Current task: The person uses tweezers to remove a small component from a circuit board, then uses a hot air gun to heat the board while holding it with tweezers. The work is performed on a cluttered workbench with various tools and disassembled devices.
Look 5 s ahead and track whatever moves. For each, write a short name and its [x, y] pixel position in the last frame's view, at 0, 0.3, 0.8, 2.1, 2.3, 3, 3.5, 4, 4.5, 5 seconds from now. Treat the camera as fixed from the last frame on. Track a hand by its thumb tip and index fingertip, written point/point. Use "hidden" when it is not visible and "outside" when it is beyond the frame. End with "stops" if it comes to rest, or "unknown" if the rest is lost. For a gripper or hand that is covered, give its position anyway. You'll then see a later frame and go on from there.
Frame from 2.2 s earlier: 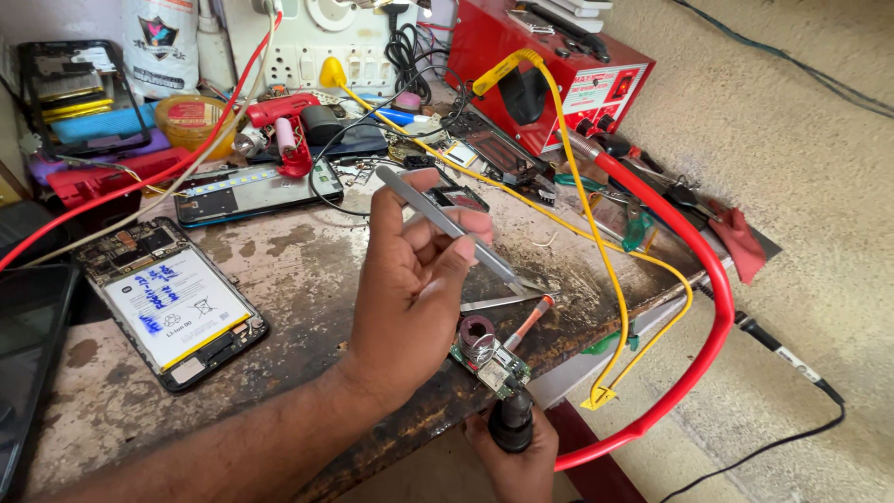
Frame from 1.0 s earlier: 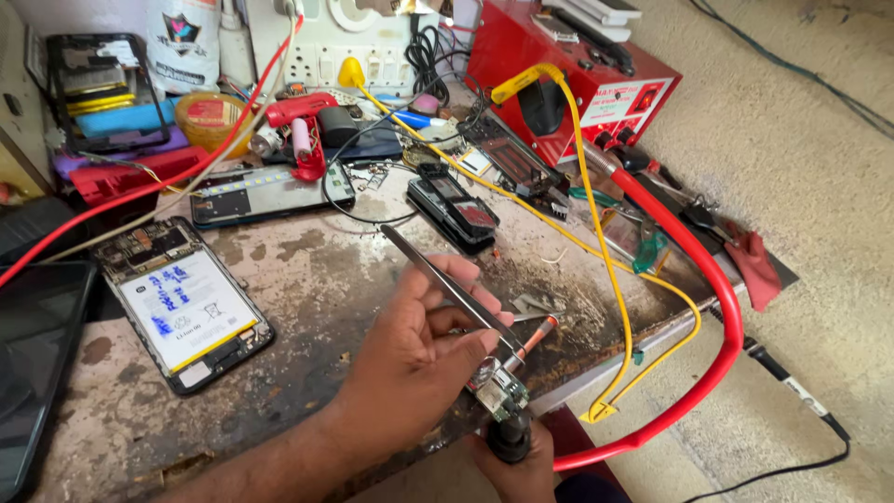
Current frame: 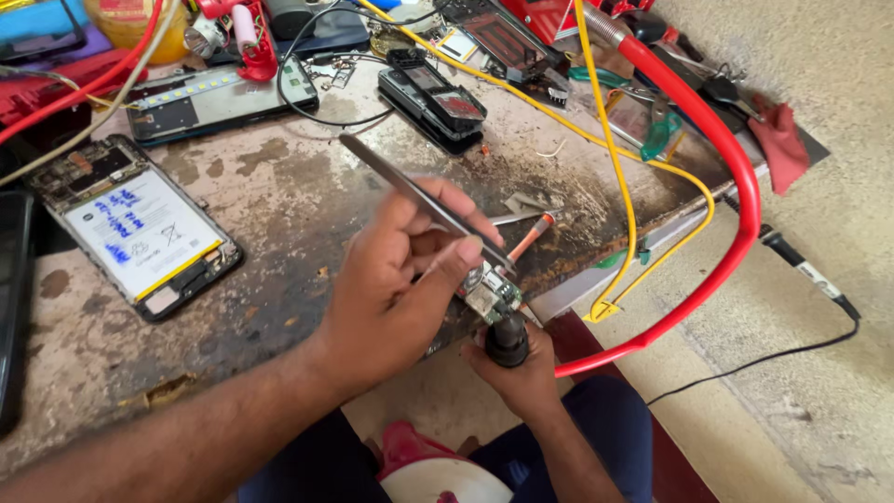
left hand: [471, 248]/[466, 206] [476, 254]/[468, 214] [477, 248]/[467, 217] [485, 256]/[477, 218] [483, 258]/[475, 224] [476, 245]/[473, 217] [474, 247]/[467, 216] [475, 250]/[471, 219] stops

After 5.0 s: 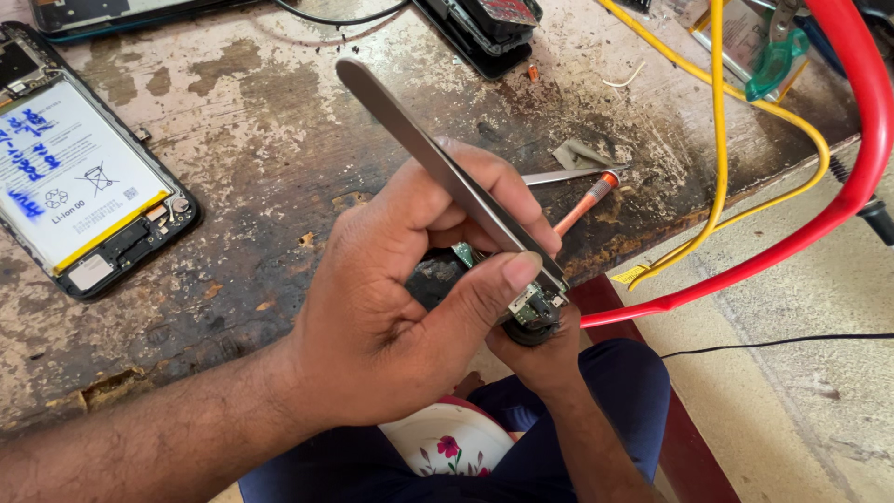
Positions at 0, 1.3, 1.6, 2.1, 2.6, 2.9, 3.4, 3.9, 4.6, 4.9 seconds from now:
metal tweezers: [453, 179] [451, 180] [455, 179] [454, 184] [451, 182] [454, 182] [457, 183] [459, 183] [466, 187] [473, 196]
right hand: [487, 327]/[498, 308] [484, 329]/[502, 290] stops

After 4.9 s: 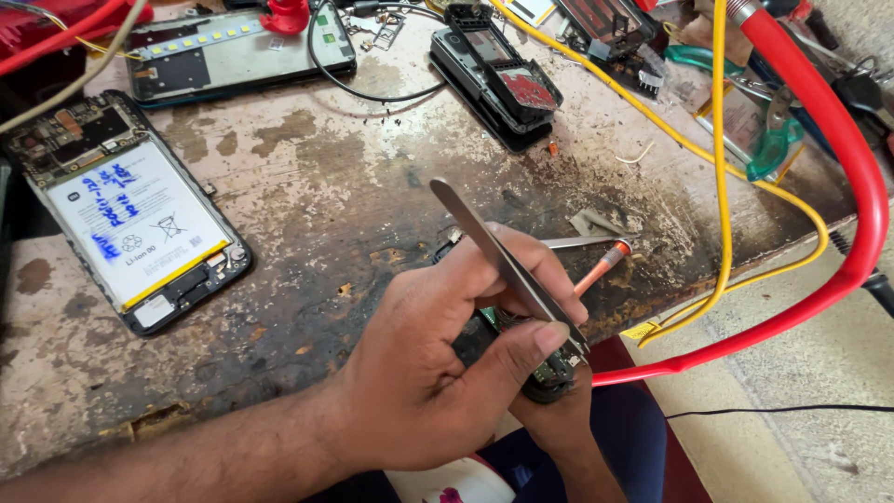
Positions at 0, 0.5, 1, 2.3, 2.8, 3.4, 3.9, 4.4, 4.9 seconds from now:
metal tweezers: [510, 267] [504, 272] [512, 269] [523, 286] [516, 275] [523, 290] [528, 291] [534, 300] [541, 317]
left hand: [544, 327]/[556, 289] [540, 330]/[549, 283] [547, 338]/[545, 298] [557, 348]/[563, 317] [551, 339]/[554, 307] [551, 352]/[566, 313] [569, 349]/[570, 303] [571, 355]/[576, 309] [575, 372]/[580, 326]
right hand: [497, 380]/[516, 340] [499, 385]/[519, 347] [501, 385]/[516, 351] [505, 385]/[513, 362] [504, 387]/[516, 360] [504, 387]/[517, 359] [496, 382]/[509, 363] stops

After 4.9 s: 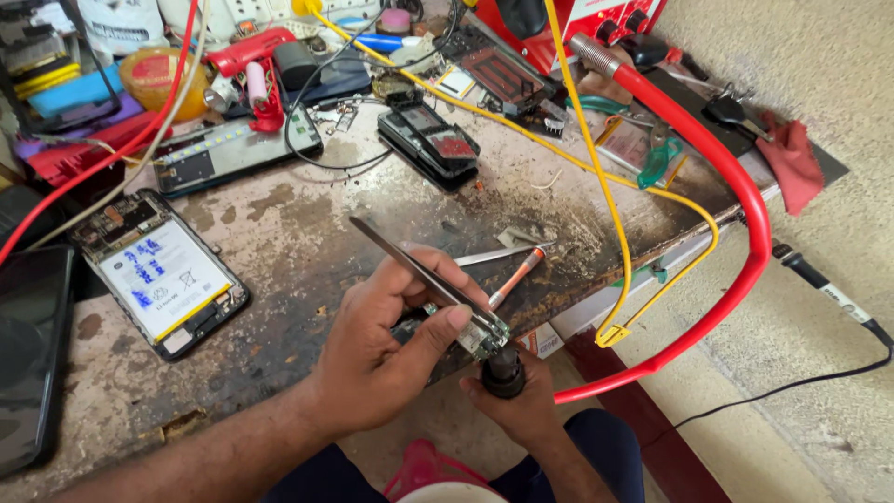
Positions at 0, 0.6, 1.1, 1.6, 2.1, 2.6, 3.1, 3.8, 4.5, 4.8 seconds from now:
metal tweezers: [429, 278] [428, 274] [428, 273] [427, 273] [421, 266] [317, 193] [399, 253] stops
black hot air gun with red hose: [503, 373] [505, 372] [505, 371] [505, 371] [505, 370] [505, 369] [506, 371] [576, 346] [514, 369] [510, 369]
left hand: [459, 313]/[458, 281] [459, 309]/[458, 277] [459, 310]/[457, 275] [461, 308]/[459, 274] [456, 304]/[451, 269] [371, 221]/[348, 184] [443, 296]/[435, 256] stops
right hand: [466, 386]/[483, 369] [467, 384]/[486, 370] [468, 384]/[484, 368] [467, 384]/[484, 367] [468, 383]/[484, 366] [466, 383]/[487, 372] [469, 383]/[486, 367] [520, 357]/[536, 340] [476, 384]/[490, 367] [472, 386]/[488, 372]

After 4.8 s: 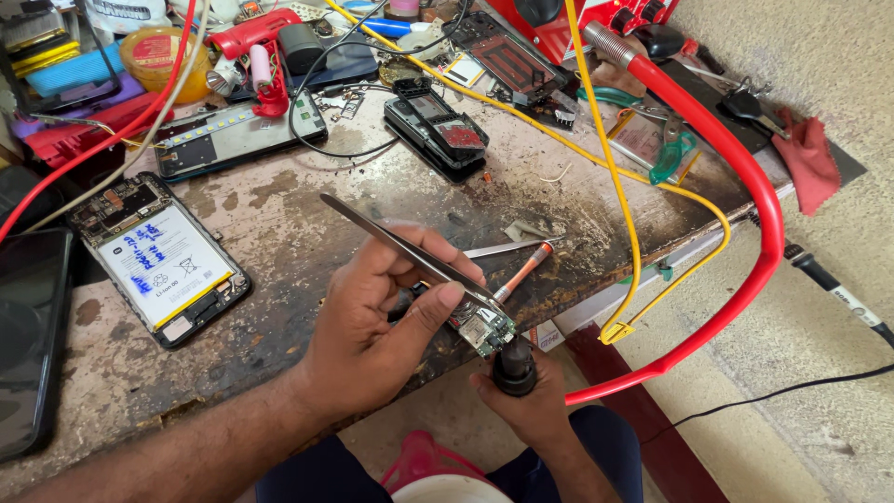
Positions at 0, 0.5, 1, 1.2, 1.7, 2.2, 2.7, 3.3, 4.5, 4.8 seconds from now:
metal tweezers: [412, 251] [425, 260] [435, 263] stops
left hand: [450, 296]/[446, 255] [460, 301]/[459, 258] [466, 306]/[466, 269] stops

